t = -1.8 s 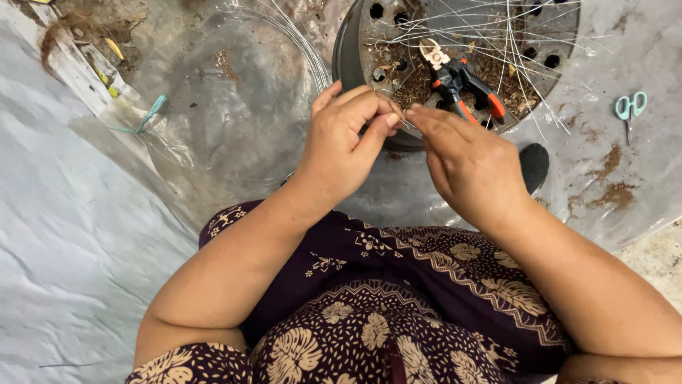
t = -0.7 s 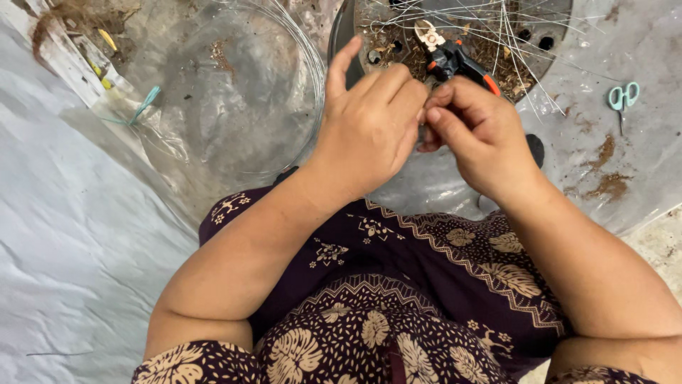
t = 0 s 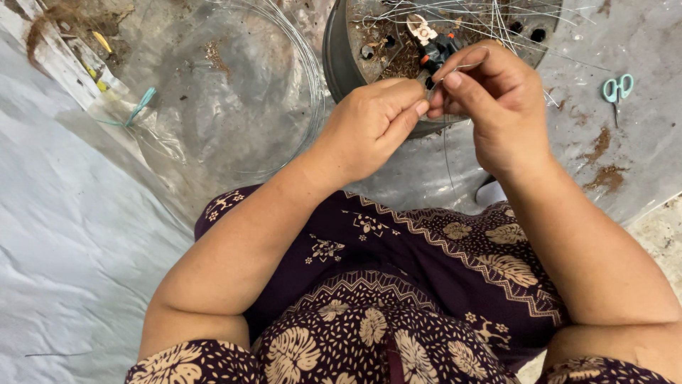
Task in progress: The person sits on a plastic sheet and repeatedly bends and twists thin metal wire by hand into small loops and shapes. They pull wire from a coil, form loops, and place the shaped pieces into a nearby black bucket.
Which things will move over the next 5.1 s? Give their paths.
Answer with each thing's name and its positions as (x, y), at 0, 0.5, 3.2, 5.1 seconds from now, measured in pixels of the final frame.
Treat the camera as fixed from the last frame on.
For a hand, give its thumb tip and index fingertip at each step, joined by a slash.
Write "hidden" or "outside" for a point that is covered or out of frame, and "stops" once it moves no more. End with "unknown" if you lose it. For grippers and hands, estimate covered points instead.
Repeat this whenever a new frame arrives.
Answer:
short thin wire piece: (439, 91) (434, 96) (398, 6) hidden
left hand: (422, 104)/(417, 112) (419, 104)/(408, 117) (415, 179)/(401, 172) (355, 118)/(348, 114)
right hand: (451, 76)/(450, 75) (438, 84)/(444, 90) outside (588, 17)/(589, 18)

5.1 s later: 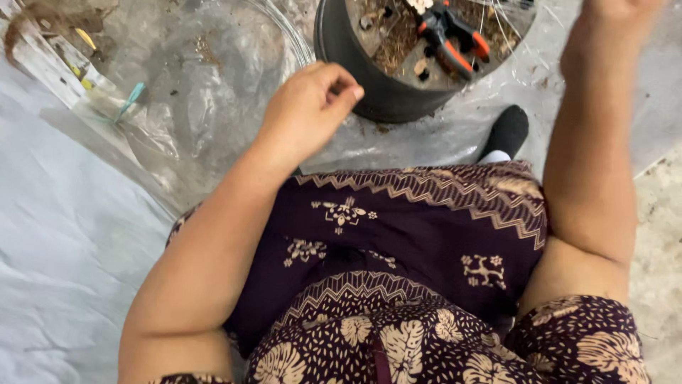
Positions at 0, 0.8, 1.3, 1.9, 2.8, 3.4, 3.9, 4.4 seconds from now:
coil of silver wire: (240, 75) (240, 75) (240, 75) (240, 75) (240, 75) (237, 77) (219, 77) (215, 101)
left hand: (357, 92)/(350, 90) (208, 45)/(218, 38) (212, 36)/(219, 25) (196, 19)/(201, 3) (221, 67)/(233, 53) (161, 36)/(172, 25) (274, 68)/(271, 53) (340, 57)/(284, 13)
right hand: outside (359, 227)/(354, 218) (360, 198)/(350, 193) (301, 134)/(300, 130) (308, 131)/(306, 126) (292, 121)/(292, 118) outside outside

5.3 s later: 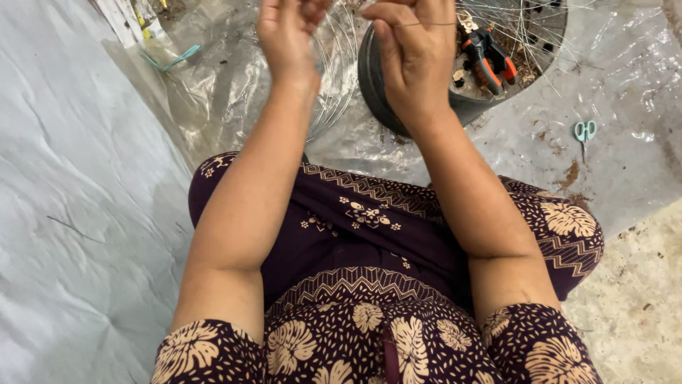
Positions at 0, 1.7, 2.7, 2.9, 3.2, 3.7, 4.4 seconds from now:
long thin wire strand: (389, 21) (370, 101) (327, 76) (309, 86) (341, 63) (348, 59) (362, 32)
left hand: outside (211, 3)/(225, 5) (320, 53)/(327, 69) (306, 39)/(315, 52) (326, 51)/(331, 57) (335, 46)/(345, 50) (319, 64)/(322, 59)
right hand: (382, 19)/(375, 17) (385, 97)/(386, 99) (336, 80)/(336, 82) (347, 79)/(345, 88) (362, 68)/(361, 78) (355, 66)/(354, 71) outside/(454, 6)

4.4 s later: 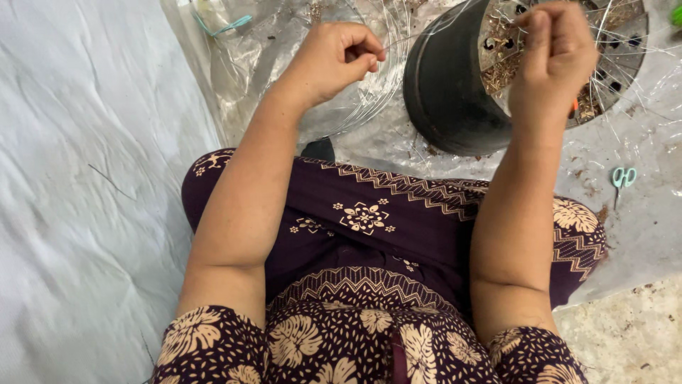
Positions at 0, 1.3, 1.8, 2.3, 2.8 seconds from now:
long thin wire strand: (426, 35) (457, 85) (488, 120) (493, 126) (506, 65)
left hand: (374, 59)/(379, 55) (442, 75)/(445, 96) (470, 119)/(469, 138) (461, 114)/(478, 128) (451, 66)/(451, 75)
right hand: (540, 12)/(528, 26) (481, 89)/(477, 104) (510, 123)/(520, 138) (515, 127)/(526, 141) (566, 94)/(557, 112)

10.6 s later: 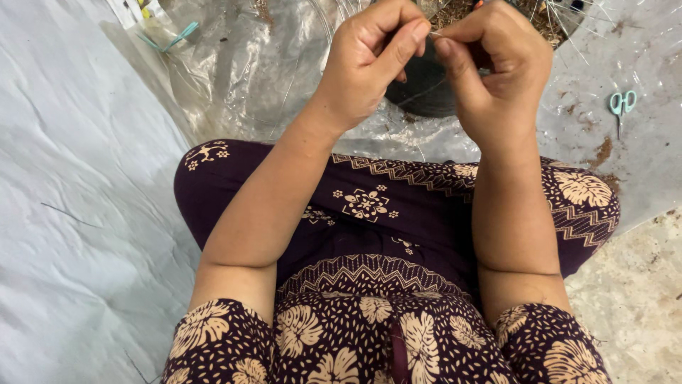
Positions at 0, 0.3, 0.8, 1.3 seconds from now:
long thin wire strand: (433, 34) (442, 37) (464, 23) (488, 88)
left hand: (419, 29)/(421, 44) (434, 32)/(434, 48) (447, 31)/(450, 51) (458, 93)/(447, 116)
right hand: (438, 41)/(449, 48) (455, 37)/(462, 46) (484, 5)/(490, 24) (653, 2)/(639, 25)

